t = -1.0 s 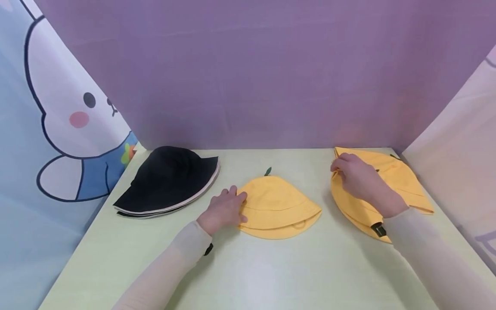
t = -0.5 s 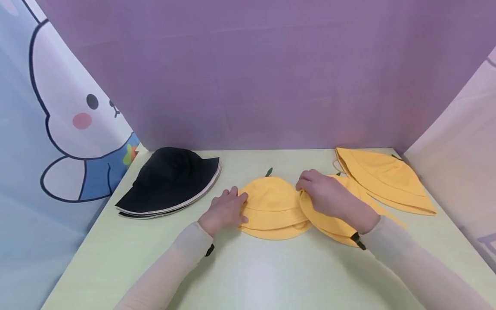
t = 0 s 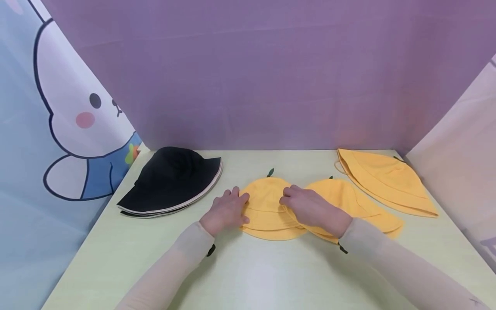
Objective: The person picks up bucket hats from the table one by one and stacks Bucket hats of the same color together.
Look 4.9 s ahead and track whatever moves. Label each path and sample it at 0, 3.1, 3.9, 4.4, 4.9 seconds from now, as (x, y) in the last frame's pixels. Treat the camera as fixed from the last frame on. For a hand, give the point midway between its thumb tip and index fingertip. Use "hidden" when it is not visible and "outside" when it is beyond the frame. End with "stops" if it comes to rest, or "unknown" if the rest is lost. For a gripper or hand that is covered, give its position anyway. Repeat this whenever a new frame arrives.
yellow bucket hat with green sprout: (344, 209) (340, 206) (291, 199) (271, 202) (269, 205)
left hand: (248, 211) (287, 198) (236, 192) (216, 198) (217, 207)
right hand: (287, 205) (395, 212) (344, 203) (324, 203) (318, 209)

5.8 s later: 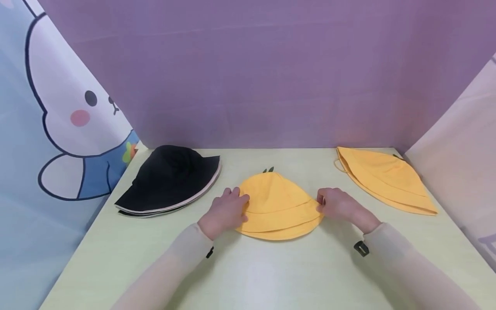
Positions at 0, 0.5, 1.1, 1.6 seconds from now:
right hand: (317, 208) (333, 186) (347, 164) (348, 172)

